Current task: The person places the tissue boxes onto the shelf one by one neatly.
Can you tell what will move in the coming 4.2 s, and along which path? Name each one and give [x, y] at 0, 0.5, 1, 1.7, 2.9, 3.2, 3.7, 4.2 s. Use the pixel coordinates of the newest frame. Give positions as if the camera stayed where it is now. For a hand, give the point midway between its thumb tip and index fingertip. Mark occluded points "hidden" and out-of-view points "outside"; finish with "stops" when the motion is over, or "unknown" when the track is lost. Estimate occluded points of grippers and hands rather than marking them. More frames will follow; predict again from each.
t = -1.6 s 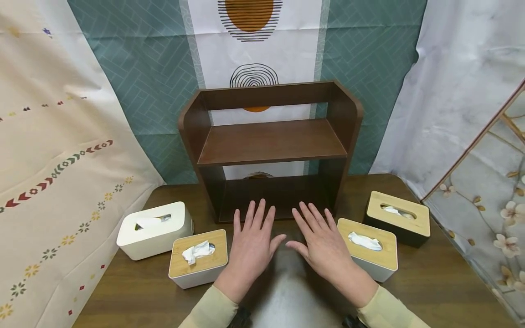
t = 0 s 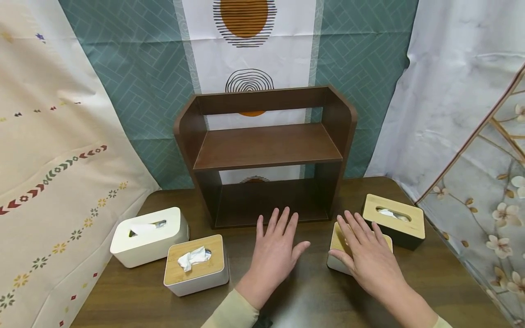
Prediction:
white tissue box with bamboo lid: [359, 251] [359, 251] [359, 251] [359, 251] [359, 251] [358, 251] [354, 249] [346, 244]
right hand: [332, 235] [347, 239] [364, 248] [379, 259] [380, 259] [379, 259] [374, 257] [365, 250]

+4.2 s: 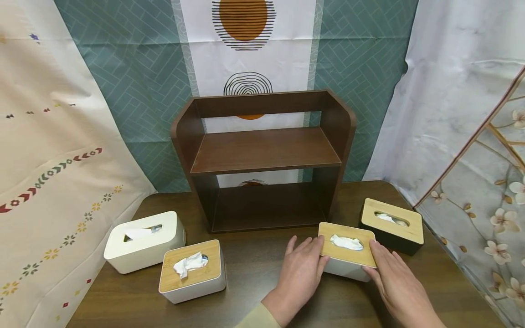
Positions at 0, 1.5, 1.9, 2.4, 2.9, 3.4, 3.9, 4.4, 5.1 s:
white tissue box with bamboo lid: [346, 251] [308, 227] [302, 220] [298, 210] [296, 203] stops
left hand: [324, 248] [289, 230] [283, 224] [280, 215] [278, 209] [279, 209] [280, 209] stops
right hand: [364, 255] [323, 228] [317, 219] [312, 208] [309, 202] [309, 202] [310, 202] [309, 203] [304, 208]

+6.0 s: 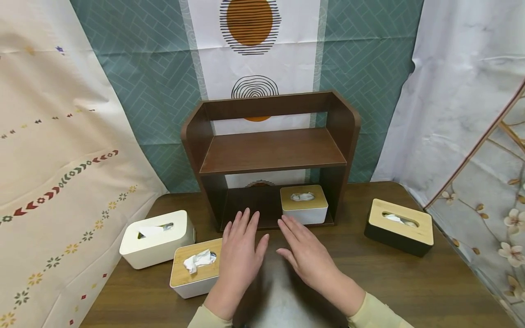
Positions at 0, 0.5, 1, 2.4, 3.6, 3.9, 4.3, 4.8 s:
left hand: [261, 226] [236, 233] [211, 240] [176, 256] [175, 267] stops
right hand: [276, 237] [252, 250] [234, 260] [219, 272] [219, 272] [219, 272] [218, 270] [221, 265]

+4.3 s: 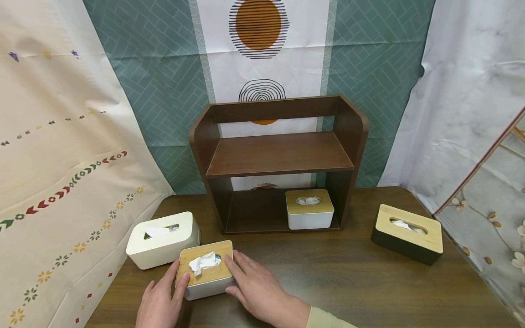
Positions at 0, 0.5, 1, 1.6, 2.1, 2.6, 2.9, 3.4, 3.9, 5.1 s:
white tissue box with bamboo lid: [208, 269] [209, 269] [214, 265] [220, 260] [224, 257] [230, 253] [234, 251] [242, 246] [248, 241] [254, 227]
left hand: [180, 268] [182, 268] [188, 265] [194, 260] [198, 257] [204, 253] [209, 250] [217, 244] [222, 240] [232, 225]
right hand: [223, 273] [226, 268] [231, 264] [236, 260] [241, 257] [246, 253] [250, 252] [257, 247] [262, 242] [269, 227]

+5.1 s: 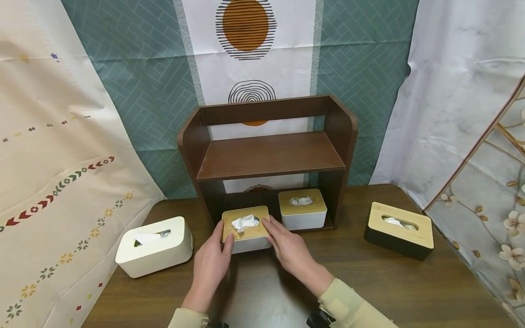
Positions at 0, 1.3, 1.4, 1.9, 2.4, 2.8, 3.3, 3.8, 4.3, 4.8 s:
white tissue box with bamboo lid: [246, 230] [247, 216] stops
left hand: [225, 229] [227, 213] [227, 211] [228, 209] [228, 208] [228, 210] [228, 218] [234, 221] [249, 225] [272, 229]
right hand: [262, 229] [260, 215] [260, 215] [260, 211] [260, 211] [259, 211] [259, 217] [263, 224] [278, 232] [303, 238]

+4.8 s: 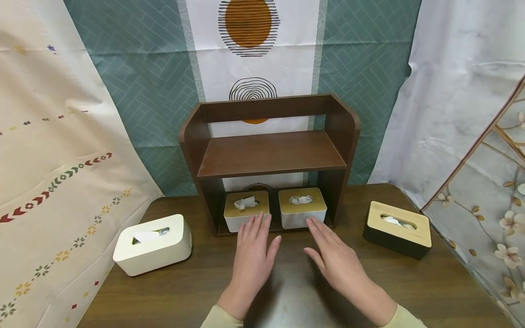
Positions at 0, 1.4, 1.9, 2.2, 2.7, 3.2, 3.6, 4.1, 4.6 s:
left hand: [273, 227] [345, 231] [362, 226] [367, 224] [373, 222] [374, 219] [374, 219] [373, 222] [374, 225]
right hand: [304, 236] [374, 242] [392, 240] [401, 240] [410, 240] [418, 238] [420, 238] [417, 238] [416, 238]

